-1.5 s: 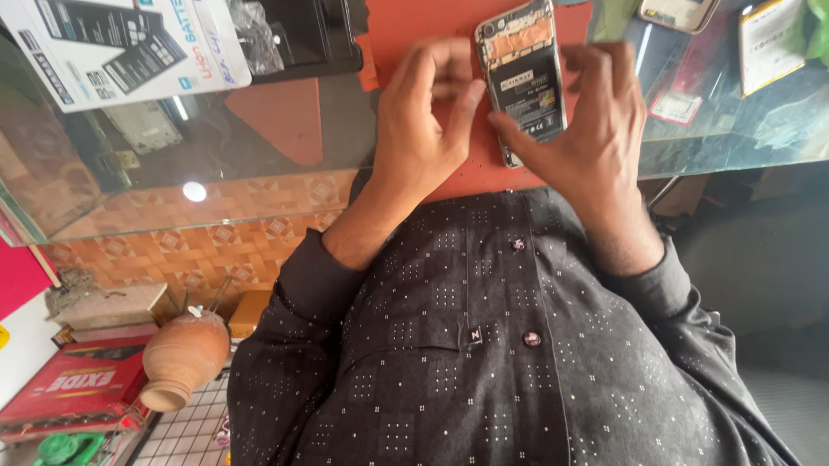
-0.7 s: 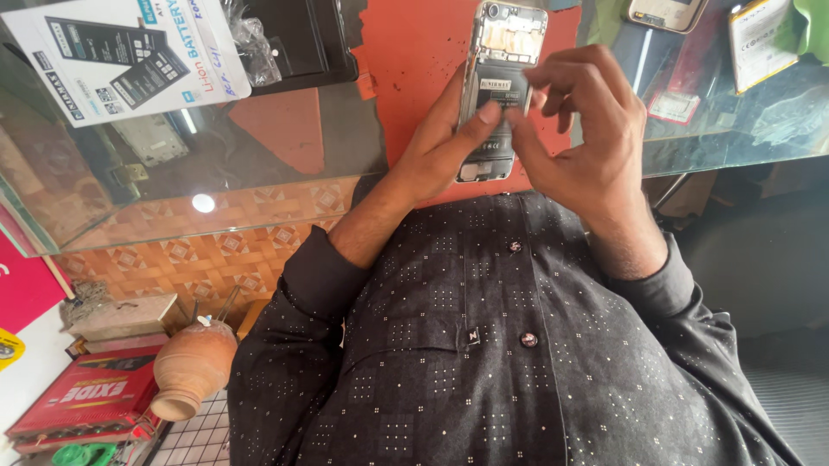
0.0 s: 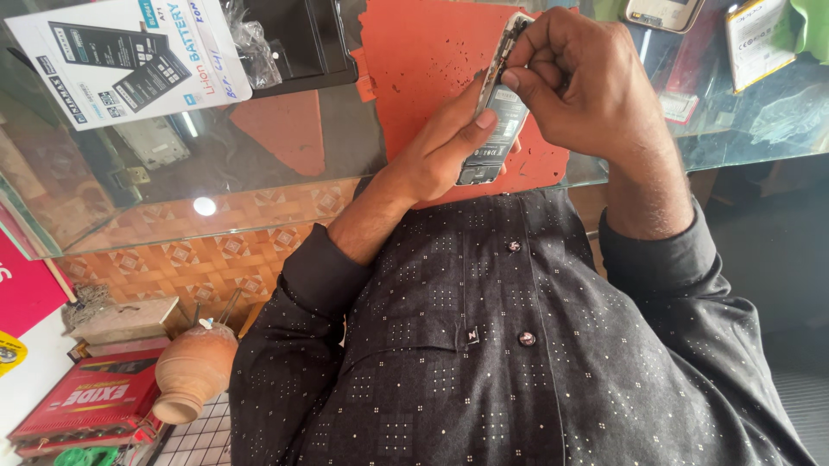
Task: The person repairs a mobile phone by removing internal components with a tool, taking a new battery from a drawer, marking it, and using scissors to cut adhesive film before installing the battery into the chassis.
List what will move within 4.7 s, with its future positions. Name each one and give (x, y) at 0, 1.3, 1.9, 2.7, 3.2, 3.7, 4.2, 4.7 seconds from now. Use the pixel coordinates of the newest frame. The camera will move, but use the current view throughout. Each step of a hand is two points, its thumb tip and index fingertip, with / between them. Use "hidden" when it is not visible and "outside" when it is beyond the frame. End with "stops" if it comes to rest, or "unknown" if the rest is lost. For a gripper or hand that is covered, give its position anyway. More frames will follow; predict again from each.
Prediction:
opened smartphone chassis: (499, 104) (482, 78) (473, 71) (466, 63) (470, 64) (434, 49) (440, 49) (455, 48)
black phone battery: (495, 127) (479, 95) (473, 89) (466, 84) (469, 84) (439, 69) (446, 70) (460, 71)
metal pry tool: hidden hidden hidden hidden hidden (667, 78) (604, 178) (589, 194)
left hand: (490, 112)/(517, 69) (453, 79)/(500, 59) (462, 54)/(497, 21) (440, 37)/(492, 11) (441, 36)/(495, 13) (435, 41)/(441, 3) (401, 31)/outside (427, 43)/outside
right hand: (512, 75)/(529, 66) (506, 135)/(511, 128) outside unknown

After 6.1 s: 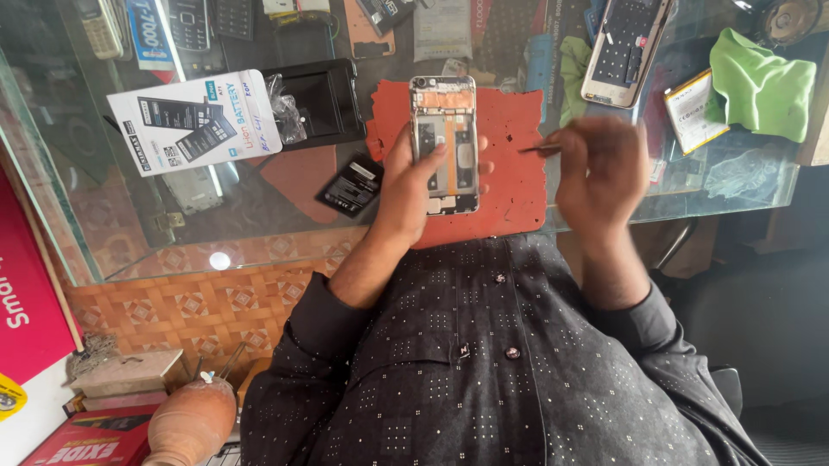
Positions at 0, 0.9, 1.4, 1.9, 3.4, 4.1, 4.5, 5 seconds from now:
opened smartphone chassis: (444, 145) (477, 138) (459, 129) stops
metal pry tool: (563, 146) (570, 51) stops
wooden drawer: hidden hidden hidden hidden (575, 211) (565, 261) stops
white box with red logo: hidden hidden hidden hidden hidden (656, 291) (656, 291) (619, 284)
left hand: (443, 145)/(451, 119) (466, 126)/(459, 126) (542, 184)/(531, 185) (580, 209)/(567, 211) (588, 219)/(574, 223) (575, 225)/(562, 229) (547, 291)/(539, 292) (535, 314)/(532, 304)
right hand: (563, 139)/(580, 120) (715, 151)/(696, 166) (595, 182)/(581, 177) (591, 167)/(579, 165) (559, 197)/(557, 185) (549, 299)/(531, 302) (546, 332)/(556, 335) (570, 252)/(606, 226)

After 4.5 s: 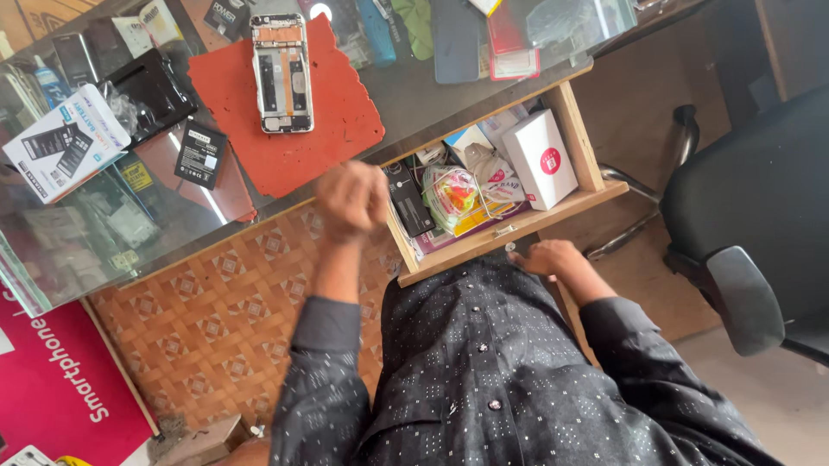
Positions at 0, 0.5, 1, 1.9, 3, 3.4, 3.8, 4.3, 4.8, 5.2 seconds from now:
wooden drawer: (492, 184) (492, 184) (492, 184) (492, 184) (492, 184) (477, 170) (451, 141) hidden hidden hidden
white box with red logo: (539, 159) (516, 164) (515, 168) (529, 173) (529, 173) (529, 173) hidden hidden hidden hidden
bundle of coiled cables: (456, 194) (456, 194) (460, 193) (474, 188) (453, 188) (453, 188) hidden hidden hidden hidden
small white sticker: hidden hidden hidden hidden hidden hidden (347, 230) (274, 158) (264, 113) (282, 89)
left hand: (376, 173)/(375, 179) (440, 224)/(436, 216) (455, 206)/(453, 198) (496, 158)/(492, 146) (484, 144)/(494, 149) (408, 212)/(413, 200) (340, 226)/(350, 220) (272, 149)/(265, 155) (253, 104)/(241, 97) (269, 78)/(233, 82)
right hand: (514, 259)/(534, 262) (502, 168)/(528, 128) (503, 126)/(509, 113) (515, 130)/(522, 125) (566, 148)/(571, 144) (529, 198)/(521, 208) (532, 140)/(506, 139) (410, 189)/(419, 191) (285, 83)/(284, 94) (288, 74)/(293, 83)

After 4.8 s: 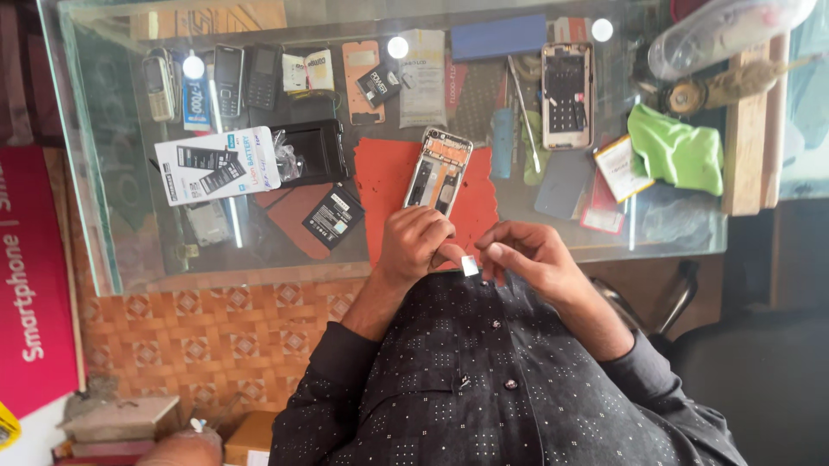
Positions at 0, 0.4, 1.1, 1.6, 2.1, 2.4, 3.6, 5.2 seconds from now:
black phone battery: (333, 216) (333, 216) (339, 214) (440, 194) (462, 195) (463, 196) (453, 198) (467, 198)
small white sticker: (469, 265) (482, 244) (470, 216) (468, 208) (480, 197) (477, 197) (469, 198) (477, 198)
left hand: (470, 261)/(444, 234) (478, 234)/(441, 219) (356, 230)/(320, 196) (429, 203)/(436, 169) (462, 205)/(461, 174) (468, 207)/(461, 174) (460, 203)/(451, 174) (462, 215)/(454, 183)
right hand: (494, 247)/(482, 247) (492, 235)/(486, 237) (480, 203)/(477, 210) (474, 205)/(479, 205) (490, 192)/(493, 196) (483, 192)/(486, 192) (476, 195)/(486, 175) unknown

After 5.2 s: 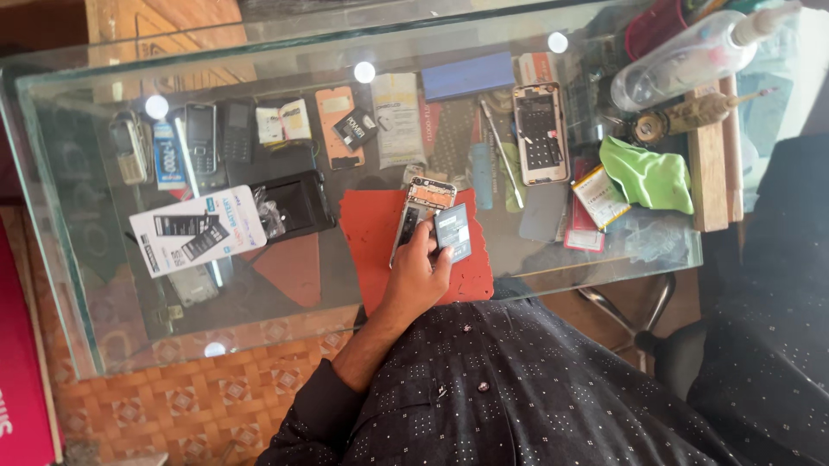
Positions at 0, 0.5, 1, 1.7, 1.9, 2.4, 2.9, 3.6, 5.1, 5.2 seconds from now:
opened smartphone chassis: (421, 220) (421, 220) (394, 224) (384, 225) (363, 240) (340, 239) stops
black phone battery: (452, 234) (449, 227) (450, 229) (442, 229) (429, 233) stops
small white sticker: (462, 234) (462, 227) (462, 228) (455, 227) (442, 227) stops
black marker pen: hidden hidden hidden hidden (464, 222) (459, 265) (527, 260) (491, 253) stops
left hand: (449, 251)/(438, 221) (451, 256)/(427, 221) (459, 220)/(435, 184) (411, 248)/(368, 202) (398, 257)/(342, 220) (446, 271)/(443, 253) (378, 234)/(383, 223) (437, 221)/(417, 202) stops

